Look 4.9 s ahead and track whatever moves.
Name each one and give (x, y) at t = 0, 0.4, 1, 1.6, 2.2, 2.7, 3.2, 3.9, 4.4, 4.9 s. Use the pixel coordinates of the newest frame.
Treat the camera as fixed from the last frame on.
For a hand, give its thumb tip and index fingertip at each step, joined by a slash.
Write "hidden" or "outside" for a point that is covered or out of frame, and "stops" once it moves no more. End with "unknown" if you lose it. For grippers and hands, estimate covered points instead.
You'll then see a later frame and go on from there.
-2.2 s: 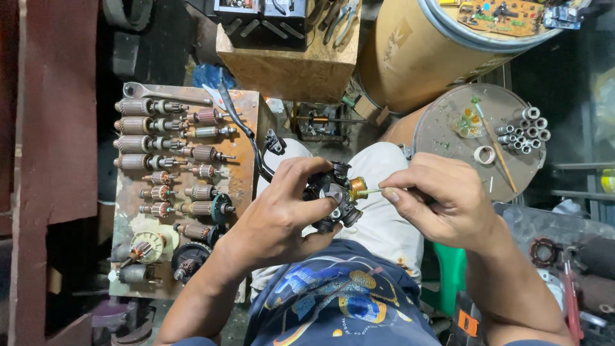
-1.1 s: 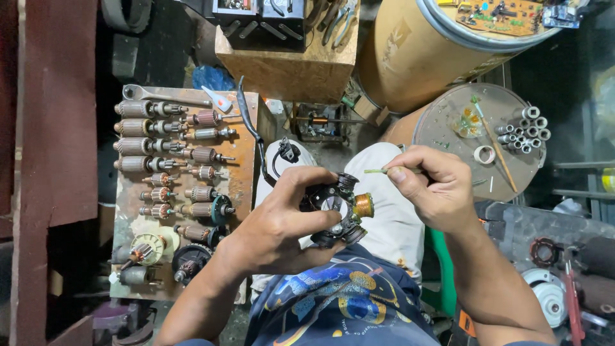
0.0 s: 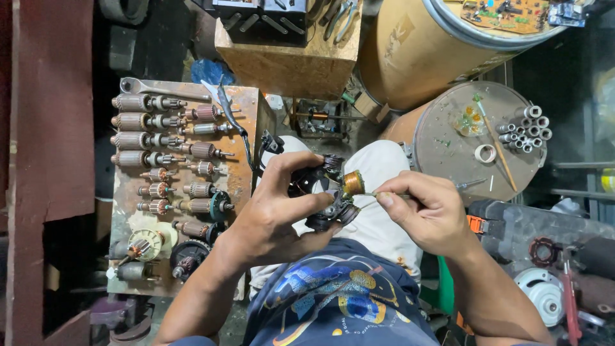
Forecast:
black stator with copper coil and cable: (325, 190) (326, 190) (339, 207) (330, 195) (332, 193) (338, 201) (340, 205) (329, 190) (339, 204) (326, 189)
left hand: (339, 227)/(329, 203) (340, 218)/(328, 198) (344, 247)/(339, 222) (341, 236)/(335, 208) (345, 227)/(338, 202) (347, 238)/(335, 215) (346, 248)/(341, 221) (343, 222)/(335, 199) (346, 243)/(340, 217) (342, 227)/(335, 198)
right hand: (383, 197)/(379, 197) (389, 208)/(386, 203) (386, 187)/(382, 188) (384, 196)/(379, 197) (389, 196)/(385, 192) (388, 193)/(385, 190) (385, 183)/(381, 184) (389, 196)/(384, 193) (385, 184)/(379, 185) (381, 193)/(376, 195)

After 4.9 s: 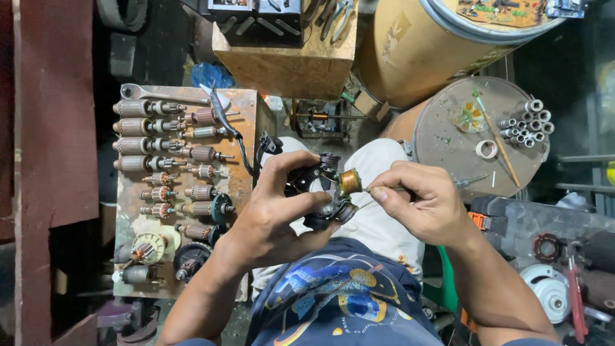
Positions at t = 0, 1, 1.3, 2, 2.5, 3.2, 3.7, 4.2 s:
black stator with copper coil and cable: (322, 188) (333, 205) (323, 191) (322, 187) (326, 192) (333, 205) (321, 190) (321, 186)
left hand: (339, 226)/(331, 197) (341, 245)/(338, 221) (332, 236)/(327, 204) (335, 224)/(329, 195) (339, 224)/(331, 200) (340, 246)/(337, 223) (333, 231)/(327, 202) (338, 219)/(330, 193)

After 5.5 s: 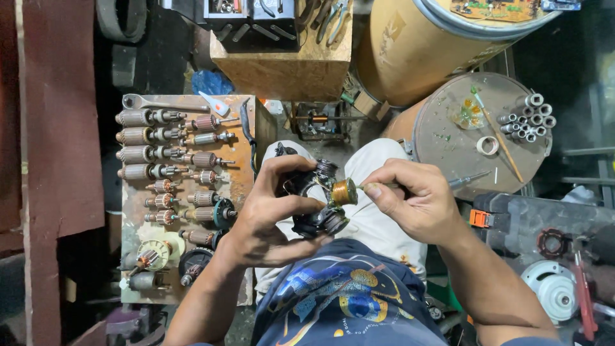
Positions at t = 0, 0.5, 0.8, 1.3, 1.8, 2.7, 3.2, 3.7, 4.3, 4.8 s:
black stator with copper coil and cable: (316, 195) (313, 189) (314, 190) (323, 200) (325, 204) (312, 186) (321, 197) (324, 205) (312, 186) (320, 196)
left hand: (325, 240)/(322, 209) (326, 225)/(321, 198) (331, 222)/(321, 197) (332, 236)/(326, 210) (335, 240)/(328, 216) (331, 217)/(322, 194) (334, 227)/(323, 206) (336, 243)/(327, 220) (331, 217)/(320, 194) (334, 226)/(325, 201)
right hand: (370, 188)/(367, 191) (370, 201)/(366, 200) (371, 199)/(367, 196) (372, 186)/(370, 187) (374, 180)/(372, 182) (374, 198)/(371, 197) (374, 192)/(370, 191) (371, 182)/(368, 183) (373, 194)/(370, 195) (374, 189)/(371, 189)

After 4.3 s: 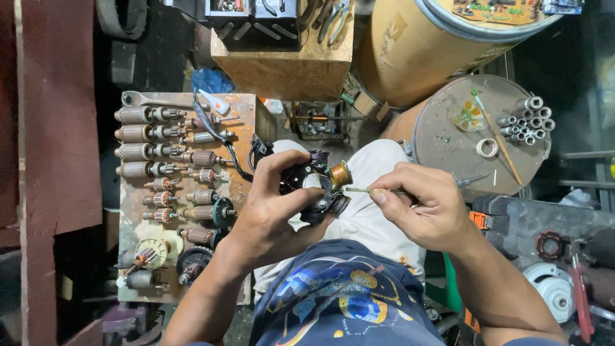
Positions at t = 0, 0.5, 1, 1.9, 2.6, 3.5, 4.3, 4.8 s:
black stator with copper coil and cable: (315, 185) (323, 195) (328, 207) (316, 188) (324, 196) (324, 208) (318, 191) (328, 205)
left hand: (334, 216)/(323, 193) (336, 225)/(328, 199) (337, 246)/(331, 222) (333, 222)/(324, 196) (337, 229)/(329, 205) (334, 251)/(330, 222) (335, 224)/(327, 198) (337, 240)/(331, 217)

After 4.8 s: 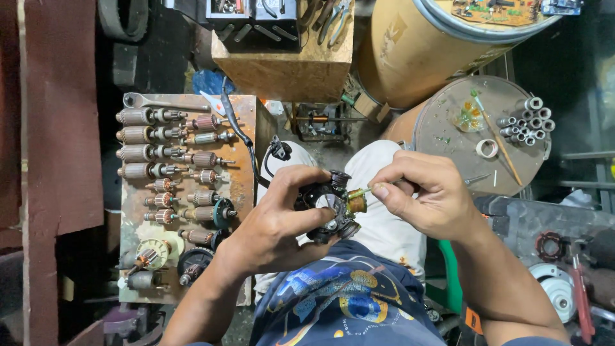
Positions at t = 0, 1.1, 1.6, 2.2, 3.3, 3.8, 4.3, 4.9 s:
black stator with copper coil and cable: (329, 204) (317, 189) (324, 197) (328, 208) (323, 196) (330, 213) (314, 194) (320, 194)
left hand: (338, 239)/(332, 216) (337, 221)/(328, 199) (336, 228)/(324, 207) (337, 246)/(332, 223) (336, 228)/(325, 208) (335, 251)/(332, 227) (324, 237)/(318, 206) (334, 224)/(325, 203)
right hand: (377, 187)/(375, 191) (379, 197)/(376, 198) (377, 196)/(375, 197) (375, 181)/(374, 186) (377, 195)/(373, 194) (374, 189)/(372, 193) (368, 200)/(364, 200) (375, 201)/(370, 200)

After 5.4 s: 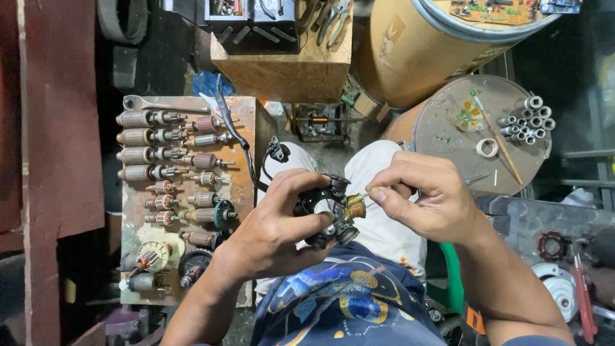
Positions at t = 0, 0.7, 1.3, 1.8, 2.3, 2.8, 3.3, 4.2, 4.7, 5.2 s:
black stator with copper coil and cable: (327, 209) (316, 193) (325, 203) (326, 212) (316, 195) (320, 195) (326, 204) (315, 192) (322, 196) (328, 207)
left hand: (335, 243)/(328, 221) (330, 223)/(322, 205) (332, 234)/(325, 219) (332, 245)/(331, 228) (328, 228)/(321, 209) (331, 226)/(325, 210) (333, 233)/(328, 221) (328, 226)/(321, 206) (333, 225)/(327, 210) (338, 239)/(334, 223)
right hand: (374, 191)/(371, 194) (371, 195)/(367, 203) (372, 192)/(371, 199) (371, 186)/(368, 192) (368, 197)/(365, 205) (375, 196)/(370, 203) (372, 187)/(369, 192) (370, 195)/(368, 207) (377, 192)/(376, 201) (373, 180)/(374, 193)

